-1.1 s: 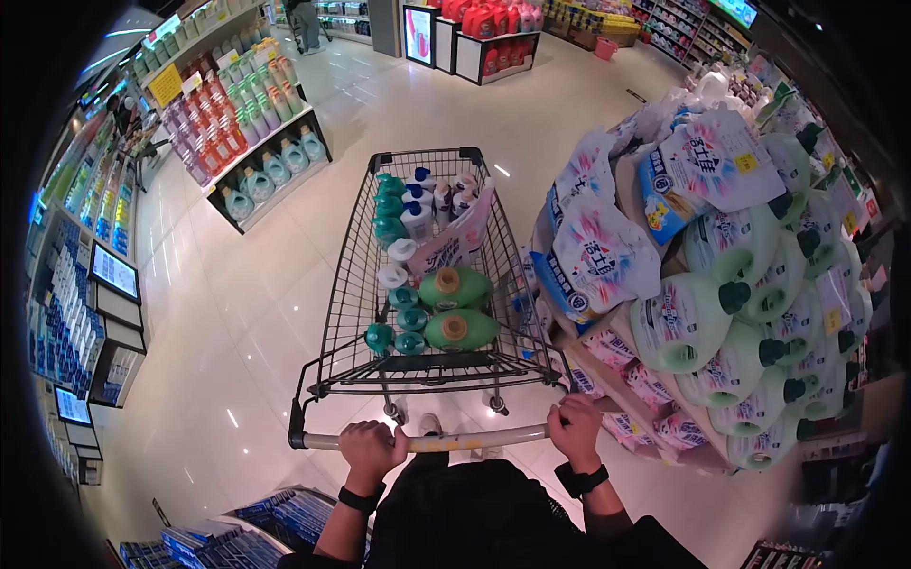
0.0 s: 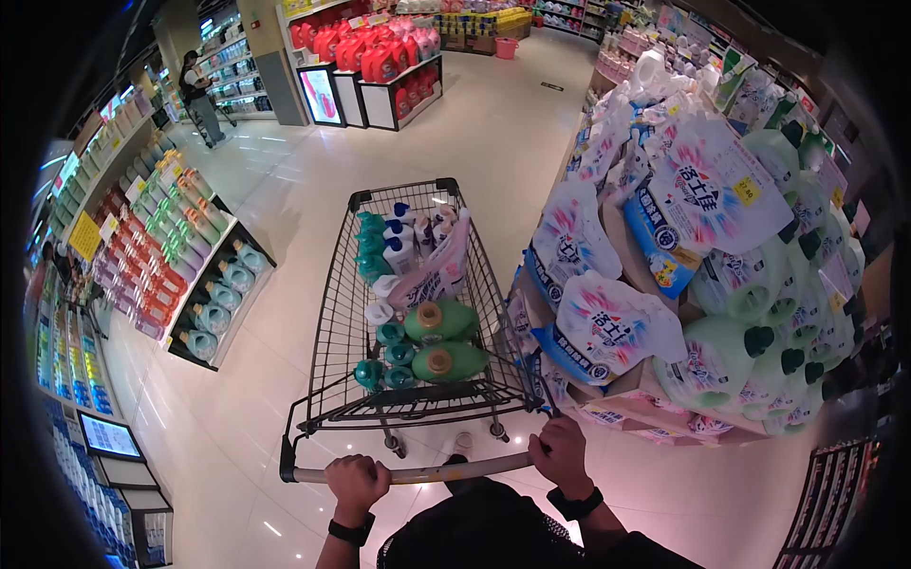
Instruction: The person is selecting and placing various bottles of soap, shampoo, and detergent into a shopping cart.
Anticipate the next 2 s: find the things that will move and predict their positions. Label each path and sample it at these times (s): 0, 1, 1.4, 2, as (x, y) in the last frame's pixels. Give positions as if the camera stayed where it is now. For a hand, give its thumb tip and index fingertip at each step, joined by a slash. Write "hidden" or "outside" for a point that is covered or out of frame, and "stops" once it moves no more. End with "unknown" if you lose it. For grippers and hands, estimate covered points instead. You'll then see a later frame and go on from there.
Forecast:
black wire shopping cart: (413, 327) (406, 240) (414, 215) (429, 175)
left hand: (377, 465)/(370, 476) (345, 348)/(337, 356) (354, 300)/(347, 308) (373, 244)/(366, 253)
right hand: (533, 438)/(542, 446) (485, 355)/(495, 369) (489, 318)/(494, 333) (501, 264)/(502, 278)

